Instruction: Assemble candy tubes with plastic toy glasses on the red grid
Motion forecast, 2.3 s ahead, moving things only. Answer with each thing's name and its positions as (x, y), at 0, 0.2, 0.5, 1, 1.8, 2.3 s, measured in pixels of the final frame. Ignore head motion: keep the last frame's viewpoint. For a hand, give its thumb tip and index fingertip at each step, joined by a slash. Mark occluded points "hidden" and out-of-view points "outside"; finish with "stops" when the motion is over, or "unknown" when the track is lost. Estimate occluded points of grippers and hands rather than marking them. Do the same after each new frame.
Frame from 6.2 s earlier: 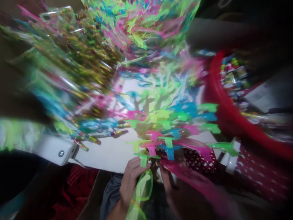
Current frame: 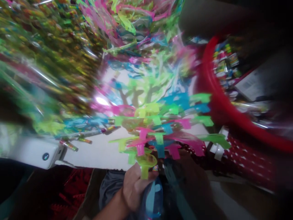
blue toy glasses with candy tube: (153, 200) (152, 198) (143, 196) (161, 198) (182, 179) hidden
blue toy glasses with candy tube: hidden (200, 181) (185, 152) (180, 147) stops
left hand: (148, 182)/(158, 173) (146, 180)/(153, 167) (149, 179)/(152, 166) (148, 185)/(158, 171) (141, 154)/(136, 147) (141, 153)/(137, 149)

